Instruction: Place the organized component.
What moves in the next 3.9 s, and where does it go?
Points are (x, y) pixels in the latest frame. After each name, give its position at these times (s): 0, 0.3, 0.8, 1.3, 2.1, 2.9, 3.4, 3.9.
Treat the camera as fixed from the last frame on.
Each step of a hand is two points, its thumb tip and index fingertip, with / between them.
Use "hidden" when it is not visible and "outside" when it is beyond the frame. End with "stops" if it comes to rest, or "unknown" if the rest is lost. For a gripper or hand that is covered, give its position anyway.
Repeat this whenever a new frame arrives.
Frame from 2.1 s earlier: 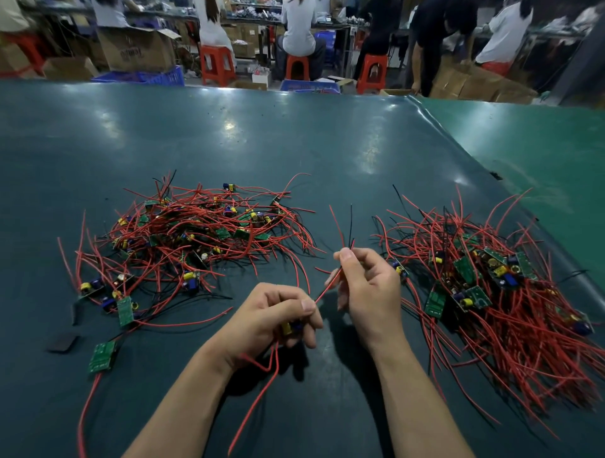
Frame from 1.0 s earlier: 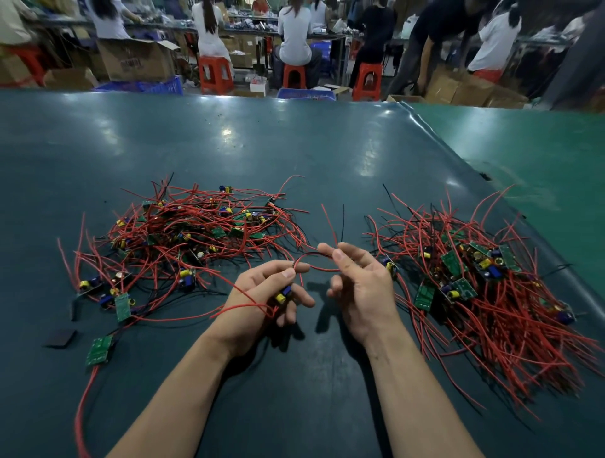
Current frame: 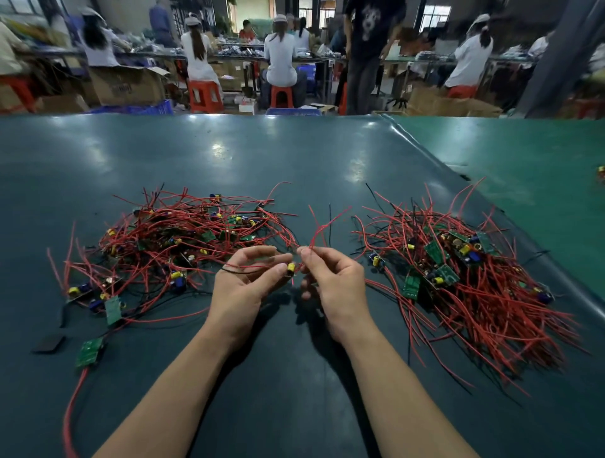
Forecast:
small green circuit board with red and black wires: (289, 269) (284, 265) (281, 263) (246, 250) (266, 254) (239, 250) (271, 257) (302, 249)
left hand: (286, 266)/(278, 253) (282, 265)/(280, 256) (283, 270)/(279, 258) (244, 254)/(245, 246) (256, 246)/(260, 257) (228, 241)/(233, 255) (250, 246)/(264, 250) (191, 240)/(214, 245)
right hand: (301, 251)/(297, 253) (292, 255)/(291, 257) (298, 239)/(295, 256) (367, 226)/(365, 233) (309, 232)/(311, 236) (283, 251)/(298, 262) (262, 258)/(255, 251) (294, 244)/(292, 245)

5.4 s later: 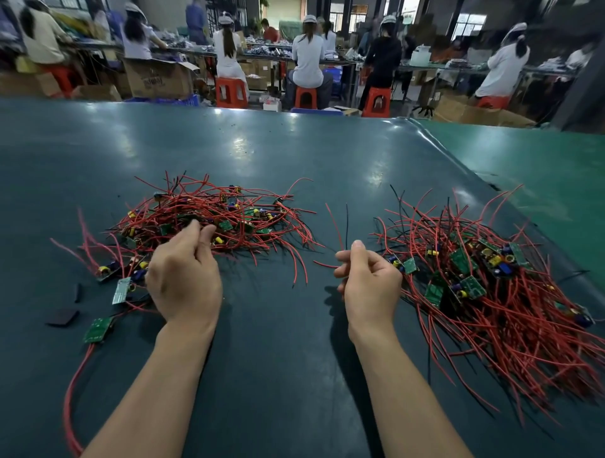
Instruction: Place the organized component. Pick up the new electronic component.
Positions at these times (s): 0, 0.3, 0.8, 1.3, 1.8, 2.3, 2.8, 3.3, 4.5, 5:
small green circuit board with red and black wires: hidden hidden (322, 243) (295, 239) (287, 239) (257, 235) (302, 273) (298, 301) (302, 303) (268, 227)
left hand: (208, 226)/(195, 219) (320, 269)/(323, 248) (318, 254)/(309, 260) (297, 247)/(290, 237) (294, 248)/(274, 241) (252, 229)/(263, 225) (304, 259)/(314, 264) (312, 289)/(309, 298) (317, 294)/(313, 303) (260, 236)/(268, 224)
right hand: (357, 241)/(336, 259) (290, 275)/(287, 243) (351, 230)/(336, 233) (318, 237)/(307, 246) (294, 247)/(300, 229) (315, 268)/(292, 251) (306, 245)/(301, 247) (363, 232)/(363, 239) (369, 230)/(362, 241) (326, 230)/(307, 255)

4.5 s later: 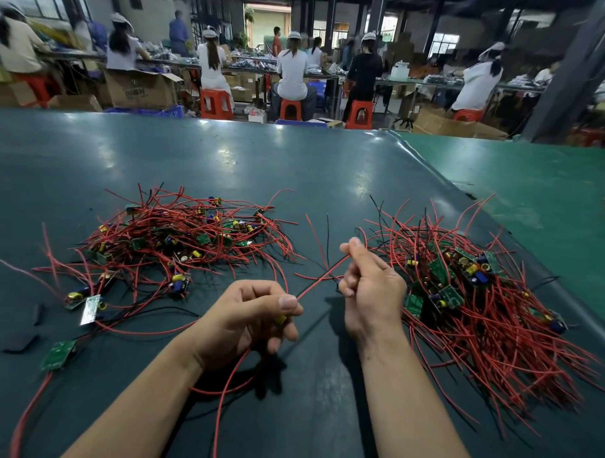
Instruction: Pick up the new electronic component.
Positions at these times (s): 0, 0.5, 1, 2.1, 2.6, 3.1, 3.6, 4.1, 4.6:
small green circuit board with red and black wires: (281, 318) (245, 241) (290, 277) (263, 275) (303, 249) (424, 278) stops
left hand: (294, 309)/(291, 319) (237, 250)/(245, 237) (291, 283)/(285, 277) (263, 256)/(256, 293) (246, 243)/(265, 285) (210, 271)/(192, 251) (191, 270)/(183, 254) (224, 246)/(231, 235) (286, 276)/(274, 299)
right hand: (349, 241)/(342, 252) (304, 243)/(286, 268) (290, 257)/(282, 272) (260, 289)/(266, 271) (305, 252)/(307, 279) (365, 252)/(348, 278) (342, 250)/(327, 279) (309, 244)/(297, 273) (326, 236)/(306, 249)

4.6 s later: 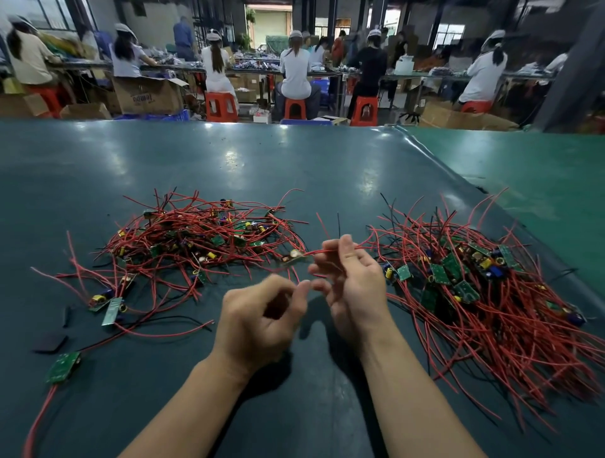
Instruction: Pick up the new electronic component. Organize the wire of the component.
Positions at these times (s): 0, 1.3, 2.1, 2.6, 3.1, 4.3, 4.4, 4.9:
small green circuit board with red and black wires: (294, 256) (291, 267) (298, 265) (304, 276) (300, 277) (299, 275) (301, 277) (295, 279)
left hand: (302, 276)/(291, 298) (286, 266)/(288, 255) (303, 282)/(294, 264) (314, 291)/(302, 275) (288, 278)/(292, 274) (293, 275)/(290, 271) (299, 278)/(294, 275) (290, 274)/(287, 281)
right hand: (339, 235)/(321, 248) (298, 259)/(298, 262) (314, 245)/(310, 261) (365, 237)/(357, 241) (353, 232)/(350, 233) (302, 257)/(294, 268) (307, 254)/(300, 260) (388, 236)/(373, 240)

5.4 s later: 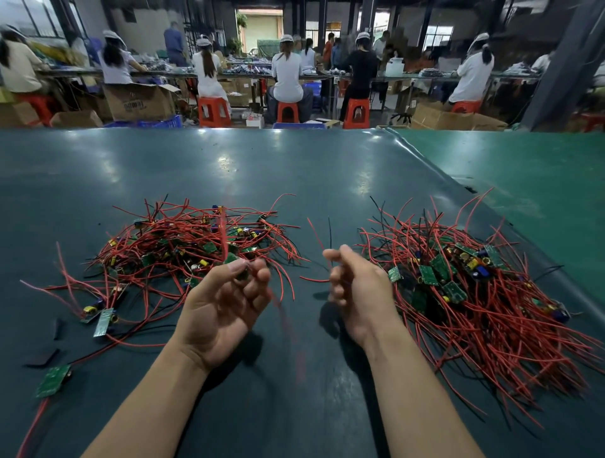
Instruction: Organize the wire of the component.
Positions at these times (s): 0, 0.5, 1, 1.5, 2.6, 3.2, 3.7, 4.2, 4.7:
small green circuit board with red and black wires: (236, 265) (289, 285) (281, 282) (286, 275) hidden hidden hidden hidden hidden
small green circuit board with red and black wires: hidden hidden hidden hidden hidden hidden (244, 248) (281, 290) (264, 269)
left hand: (244, 265)/(249, 266) (296, 295)/(291, 300) (291, 294)/(296, 298) (275, 266)/(292, 295) (220, 272)/(204, 252) (207, 267)/(202, 263) (247, 271)/(253, 264) (276, 274)/(270, 254) (245, 256)/(251, 252)
right hand: (339, 249)/(324, 257) (302, 255)/(291, 267) (372, 242)/(355, 244) (291, 261)/(289, 282) (376, 259)/(356, 277) (360, 258)/(343, 279) (274, 266)/(268, 271) (293, 258)/(291, 279) (316, 248)/(310, 258)

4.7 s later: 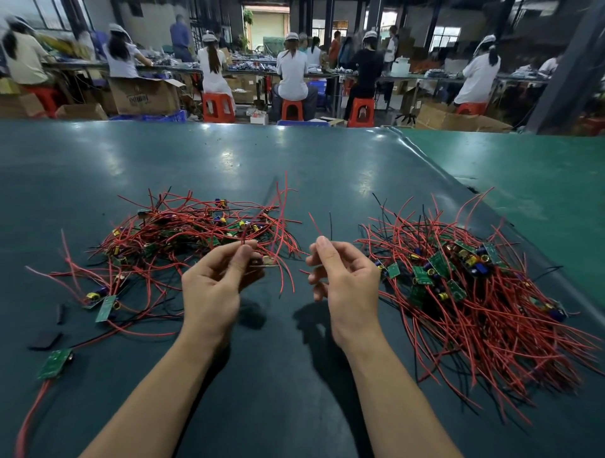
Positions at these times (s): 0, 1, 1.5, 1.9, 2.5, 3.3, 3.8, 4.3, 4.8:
small green circuit board with red and black wires: (266, 261) (265, 297) (275, 299) (278, 300) (271, 305) (285, 305) (253, 251) (289, 261) (293, 276)
left hand: (247, 247)/(254, 243) (284, 273)/(288, 273) (290, 280)/(295, 287) (295, 285)/(293, 289) (288, 297)/(290, 298) (290, 315)/(301, 305) (260, 262)/(254, 240) (287, 276)/(285, 251) (297, 296)/(285, 285)
right hand: (318, 242)/(311, 251) (291, 257)/(288, 276) (288, 257)/(289, 274) (291, 259)/(286, 265) (348, 235)/(343, 244) (353, 240)/(359, 252) (280, 255)/(266, 282) (309, 247)/(295, 250) (322, 249)/(310, 257)

